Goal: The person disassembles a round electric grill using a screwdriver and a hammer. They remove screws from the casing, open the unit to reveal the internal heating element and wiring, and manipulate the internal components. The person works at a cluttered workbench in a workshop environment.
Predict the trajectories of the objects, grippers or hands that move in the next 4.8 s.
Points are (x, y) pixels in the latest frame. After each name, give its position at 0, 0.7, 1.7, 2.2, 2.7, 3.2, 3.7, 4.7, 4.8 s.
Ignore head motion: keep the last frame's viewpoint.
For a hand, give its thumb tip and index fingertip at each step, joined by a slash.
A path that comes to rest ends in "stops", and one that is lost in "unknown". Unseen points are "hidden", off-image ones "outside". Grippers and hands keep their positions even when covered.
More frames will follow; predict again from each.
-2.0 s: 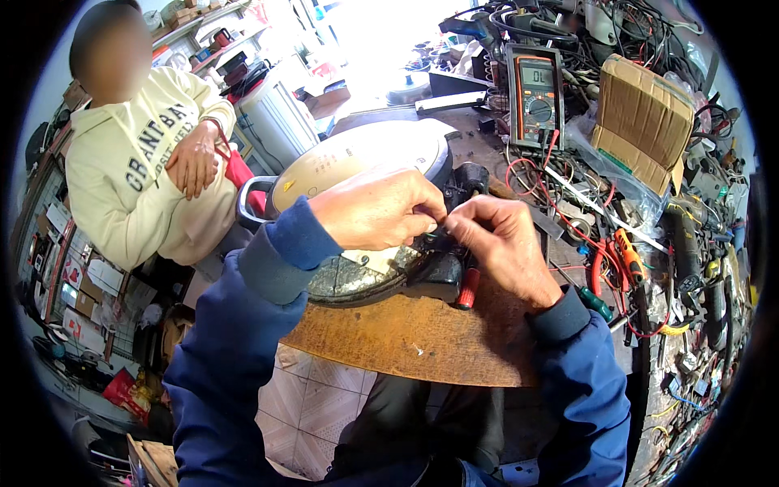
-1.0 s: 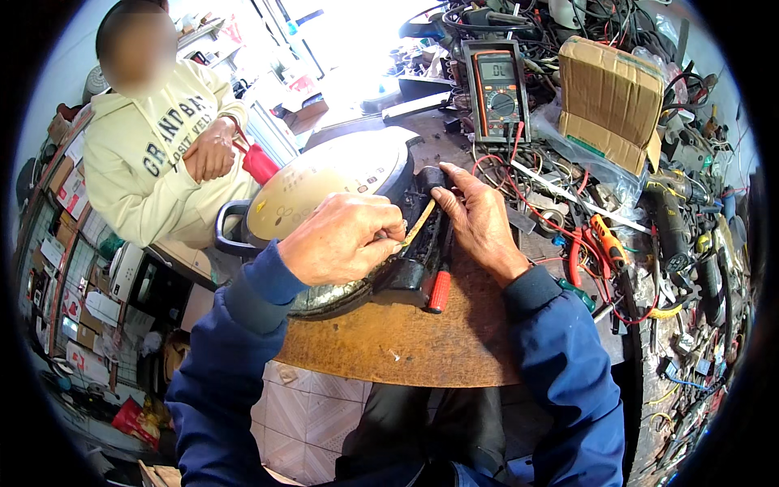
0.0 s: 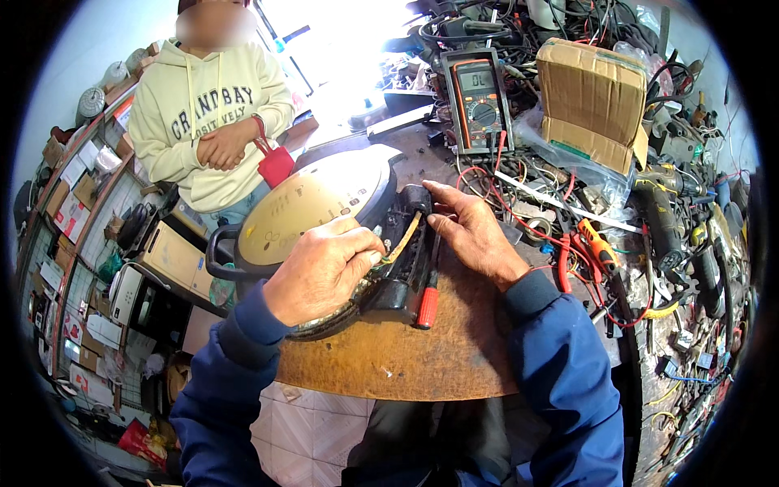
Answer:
yellow-sleeved bundle of colored wires: (391, 257) (392, 261) (409, 242) (417, 233) (394, 261) (394, 264) (394, 262) (390, 258) (387, 260)
left hand: (373, 255)/(380, 247) (379, 256)/(381, 248) (392, 249)/(409, 214) (398, 243)/(412, 215) (390, 250)/(402, 223) (361, 276)/(364, 262) (372, 270)/(375, 259) (381, 274)/(368, 268) (381, 273)/(368, 269)
right hand: (431, 219)/(424, 184) (431, 219)/(426, 185) (438, 223)/(427, 188) (440, 225)/(426, 188) (439, 224)/(424, 190) (435, 226)/(424, 188) (435, 226)/(425, 187) (400, 272)/(393, 248) (400, 272)/(390, 254)

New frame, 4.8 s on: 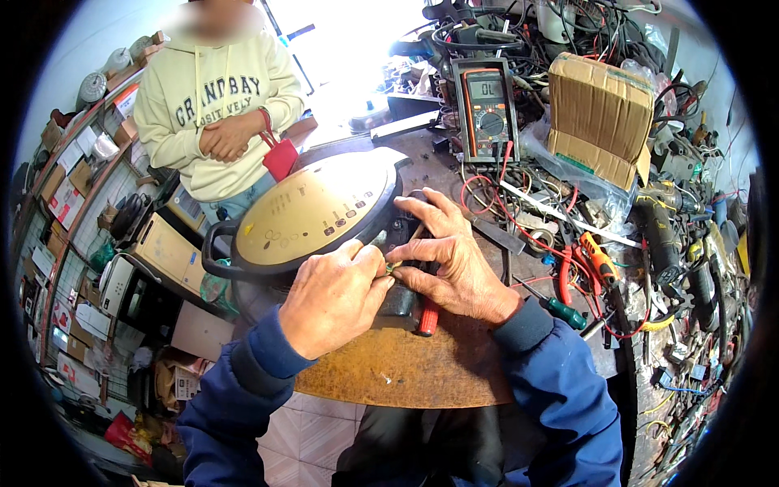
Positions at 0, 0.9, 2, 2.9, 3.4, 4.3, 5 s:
left hand: (385, 279)/(372, 274) (368, 272)/(365, 264) (385, 278)/(374, 275) (383, 280)/(375, 274) (378, 283)/(376, 273) (366, 294)/(374, 274) (217, 235)/(218, 228)
right hand: (403, 278)/(394, 259) (406, 274)/(395, 260) (403, 272)/(398, 259) (407, 272)/(398, 259) (421, 257)/(405, 242) (449, 218)/(441, 202) (416, 153)/(430, 164)

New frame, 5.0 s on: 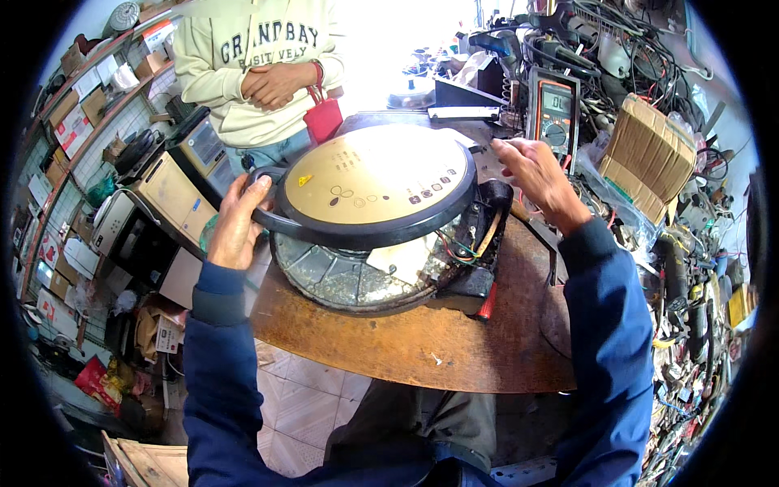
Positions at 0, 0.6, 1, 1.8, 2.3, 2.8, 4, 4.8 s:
gold and black round grill lid: (374, 180) (375, 172) (383, 133) (407, 141) (408, 129) (444, 113) (406, 154) (403, 151)
left hand: (260, 181)/(256, 175) (258, 183)/(265, 164) (237, 121)/(246, 117) (290, 113)/(307, 114) (297, 86)/(314, 89) (307, 56)/(333, 60) (311, 108)/(323, 116) (359, 270)/(382, 221)
right hand: (497, 144)/(498, 158) (471, 122)/(473, 137) (511, 86)/(514, 110) (519, 120)/(519, 137) (522, 123)/(521, 144) (570, 151)/(555, 168) (520, 168)/(514, 189) (422, 317)/(425, 297)

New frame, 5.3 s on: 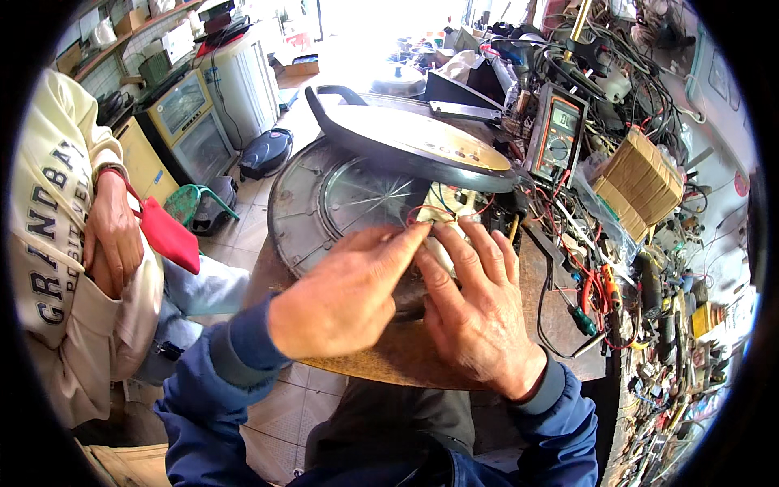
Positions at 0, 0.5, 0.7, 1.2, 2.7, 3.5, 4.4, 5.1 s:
gold and black round grill lid: (416, 142) (416, 142) (416, 142) (416, 142) (416, 142) (402, 135) (401, 141) (415, 152)
left hand: (380, 287)/(423, 221) (435, 423)/(447, 394) (412, 412)/(419, 384) (395, 324)/(396, 274) (303, 77)/(294, 94) (301, 96)/(304, 107) (298, 92)/(305, 102) (290, 98)/(301, 110)
right hand: (437, 298)/(429, 256) (438, 315)/(444, 267) (435, 314)/(442, 266) (487, 333)/(493, 315) (551, 261)/(547, 259) (531, 149)/(540, 176) (526, 161)/(525, 186) (600, 264)/(598, 258)

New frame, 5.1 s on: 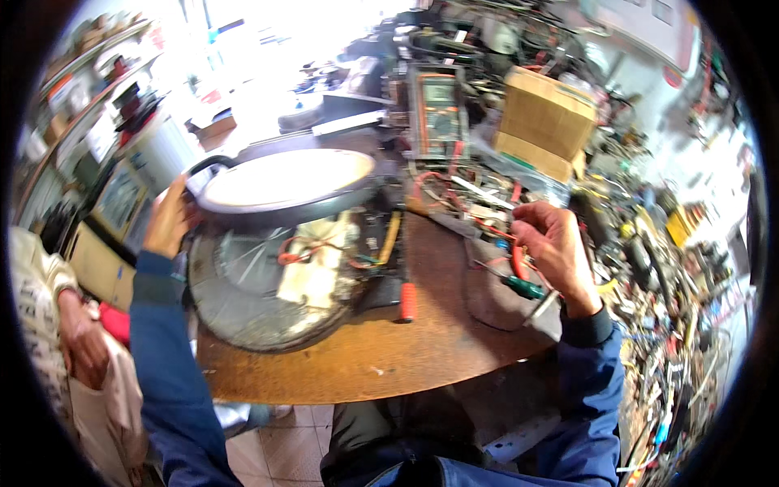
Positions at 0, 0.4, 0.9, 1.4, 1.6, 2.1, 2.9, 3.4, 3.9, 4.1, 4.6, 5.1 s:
red-handled pliers: (519, 253) (519, 253) (519, 253) (519, 253) (519, 253) (519, 253) (519, 253) (519, 253) (519, 253) (511, 258) (505, 236) (524, 226)
left hand: (181, 178)/(196, 183) (187, 245)/(189, 235) (198, 271)/(197, 265) (295, 272)/(298, 272) (300, 273)/(302, 277) (300, 275)/(301, 282) (285, 287)/(280, 294) (272, 292)/(266, 299) (271, 282)/(269, 293) (276, 281)/(275, 293) (286, 282)/(286, 293) (289, 280)/(286, 289)
right hand: (517, 224)/(515, 218) (519, 272)/(531, 268) (516, 294)/(522, 282) (457, 334)/(460, 313) (417, 334)/(424, 315) (394, 323)/(409, 316) (484, 315)/(489, 317) (512, 316)/(514, 316) (507, 285)/(516, 286) (494, 285)/(509, 284) (521, 271)/(518, 262) (528, 255)/(531, 251)

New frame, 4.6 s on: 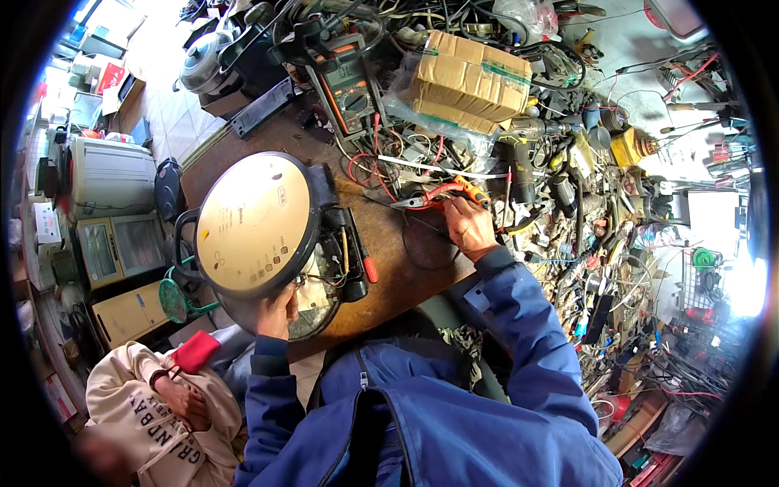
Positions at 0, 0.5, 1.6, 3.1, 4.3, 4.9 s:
red-handled pliers: (432, 200) (447, 194) (368, 337) (303, 316) stops
left hand: (290, 286)/(293, 290) (291, 284)/(292, 289) (290, 283)/(297, 284) (293, 283)/(296, 282) (311, 290)/(311, 276) (310, 289)/(312, 275)
right hand: (450, 215)/(447, 208) (454, 208)/(457, 201) (374, 348)/(383, 349) (308, 325)/(307, 337) (299, 327)/(309, 327) (300, 320)/(309, 325)

